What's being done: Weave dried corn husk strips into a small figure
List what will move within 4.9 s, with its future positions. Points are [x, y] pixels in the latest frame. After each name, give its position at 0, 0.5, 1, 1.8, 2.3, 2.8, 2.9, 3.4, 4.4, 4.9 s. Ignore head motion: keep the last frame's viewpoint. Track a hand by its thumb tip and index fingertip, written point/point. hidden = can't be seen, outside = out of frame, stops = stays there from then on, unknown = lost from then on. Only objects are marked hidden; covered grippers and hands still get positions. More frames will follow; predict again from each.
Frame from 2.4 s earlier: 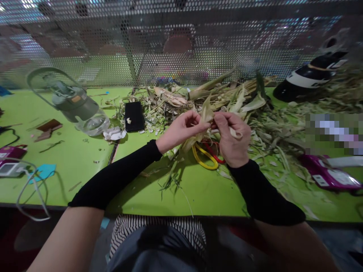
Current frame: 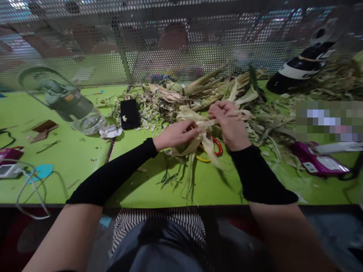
bunch of pale corn husks: [200, 131] [195, 132] [196, 119] [197, 120] [198, 121] [187, 125] [188, 125] [190, 121] [234, 96] [228, 101]
single pale corn husk leaf: hidden hidden hidden hidden hidden hidden hidden hidden [197, 44] [186, 90]
left hand: [199, 132]/[194, 135] [192, 136]/[202, 137] [194, 118]/[190, 123] [192, 119]/[191, 127] [201, 127]/[193, 132] [192, 119]/[195, 121] [197, 118]/[200, 119] [198, 109]/[198, 114] [205, 90]/[209, 106] [186, 106]/[186, 105]
right hand: [209, 105]/[213, 109] [200, 113]/[202, 117] [203, 111]/[208, 109] [199, 118]/[202, 118] [197, 116]/[200, 126] [190, 128]/[189, 117] [194, 125]/[191, 113] [180, 128]/[185, 113] [219, 108]/[243, 92] [205, 118]/[205, 101]

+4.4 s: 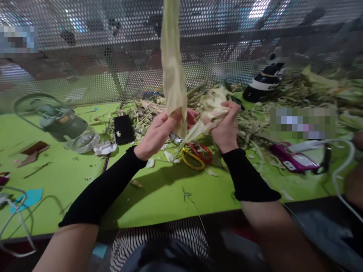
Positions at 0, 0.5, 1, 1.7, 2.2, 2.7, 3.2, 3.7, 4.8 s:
bunch of pale corn husks: [213, 110] [199, 119] stops
single pale corn husk leaf: [174, 76] [172, 106] [183, 135] [177, 137] [178, 140] [175, 137] [179, 137] [176, 137] [175, 129]
left hand: [185, 109]/[192, 121] [174, 120]/[174, 119] [177, 134]/[176, 140] [165, 122]/[162, 127] [166, 120]/[169, 142] [177, 139]/[175, 142] [176, 136]/[175, 138] [176, 139]/[175, 139] [171, 138]/[167, 139]
right hand: [203, 119]/[221, 105] [192, 129]/[191, 114] [180, 125]/[189, 139] [177, 132]/[183, 136] [185, 133]/[182, 136] [181, 130]/[182, 124] [177, 131]/[180, 135] [172, 138]/[177, 138] [172, 140]/[181, 144]

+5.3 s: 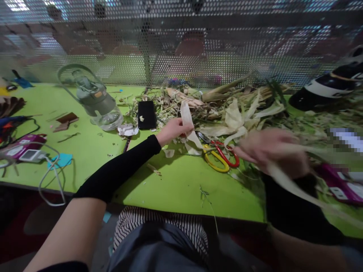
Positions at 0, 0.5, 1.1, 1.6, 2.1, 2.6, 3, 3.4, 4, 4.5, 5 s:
single pale corn husk leaf: [188, 125] [206, 132] [205, 135] [194, 119] [203, 134] [205, 136] [206, 138] [203, 141] [202, 144] [203, 145] [202, 142]
left hand: [193, 127]/[191, 130] [198, 135]/[205, 136] [204, 133]/[201, 138] [194, 114]/[194, 119] [204, 130]/[201, 136] [203, 127]/[199, 130] [205, 128]/[203, 126] [204, 130]/[202, 129] [205, 135]/[204, 133] [208, 136]/[207, 131] [205, 130]/[200, 122]
right hand: [228, 135]/[221, 144] [200, 137]/[204, 135] [198, 139]/[206, 136] [194, 146]/[194, 143] [203, 133]/[206, 134] [207, 128]/[210, 137] [208, 127]/[209, 136] [206, 129]/[208, 138] [211, 126]/[212, 124] [213, 124]/[219, 127] [205, 129]/[209, 129]

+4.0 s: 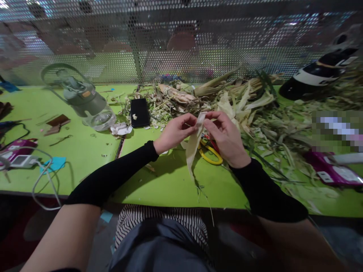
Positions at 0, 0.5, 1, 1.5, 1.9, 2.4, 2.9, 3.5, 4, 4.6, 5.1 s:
single pale corn husk leaf: [195, 138] [196, 139] [195, 136] [198, 130] [199, 128] [197, 129] [196, 127] [195, 131] [196, 129] [199, 132] [200, 130]
left hand: [197, 129]/[197, 127] [200, 129]/[199, 125] [197, 124]/[192, 117] [199, 128]/[193, 129] [198, 125]/[192, 127] [196, 128]/[192, 130] [194, 129]/[186, 131] [195, 130]/[190, 132] [192, 128]/[190, 131] [201, 130]/[190, 132] [200, 130]/[193, 132]
right hand: [202, 120]/[203, 117] [204, 118]/[211, 120] [196, 123]/[201, 123] [200, 122]/[203, 122] [196, 124]/[203, 121] [196, 127]/[201, 129] [195, 129]/[198, 130] [193, 129]/[198, 130] [193, 127]/[197, 128] [194, 129]/[194, 129] [197, 130]/[196, 127]

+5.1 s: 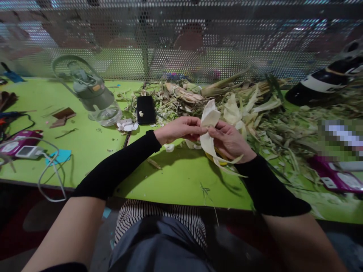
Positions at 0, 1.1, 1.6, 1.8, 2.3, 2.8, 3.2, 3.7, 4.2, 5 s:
single pale corn husk leaf: [208, 130] [205, 125] [202, 128] [184, 114] [198, 126] [198, 126] stops
left hand: [208, 130]/[201, 132] [202, 125]/[197, 129] [195, 129]/[193, 131] [182, 116]/[181, 118] [195, 122]/[193, 124] [195, 119]/[193, 127] [199, 124]/[196, 130] [202, 122]/[196, 128] [200, 122]/[198, 127] [200, 125]/[196, 131]
right hand: [206, 130]/[204, 127] [200, 126]/[205, 126] [197, 131]/[203, 135] unknown

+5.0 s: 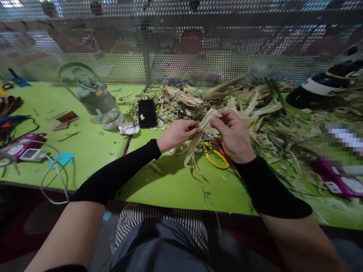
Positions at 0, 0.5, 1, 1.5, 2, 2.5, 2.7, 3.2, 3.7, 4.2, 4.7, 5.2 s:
single pale corn husk leaf: [201, 131] [201, 127] [195, 112] [192, 107] [190, 110] [192, 113] [189, 120] [197, 123] [203, 123] [198, 136] [195, 144] [168, 115]
left hand: [200, 129]/[197, 135] [196, 129]/[193, 133] [179, 107]/[177, 110] [197, 116]/[195, 120] [192, 112]/[193, 112] [183, 111]/[189, 109] [176, 116]/[182, 120] [188, 122]/[190, 134] [193, 131]/[193, 138] [180, 142]/[178, 149] [183, 154]/[176, 161] [164, 129]/[161, 137]
right hand: [208, 115]/[215, 117] [205, 121]/[208, 119] [204, 120]/[209, 126] [201, 124]/[204, 125] [200, 120]/[203, 125] [203, 120]/[206, 126] [206, 123]/[208, 129] [214, 121]/[212, 124] [221, 117]/[218, 121] [212, 130]/[213, 136] [203, 131]/[213, 136] [224, 118]/[223, 125]

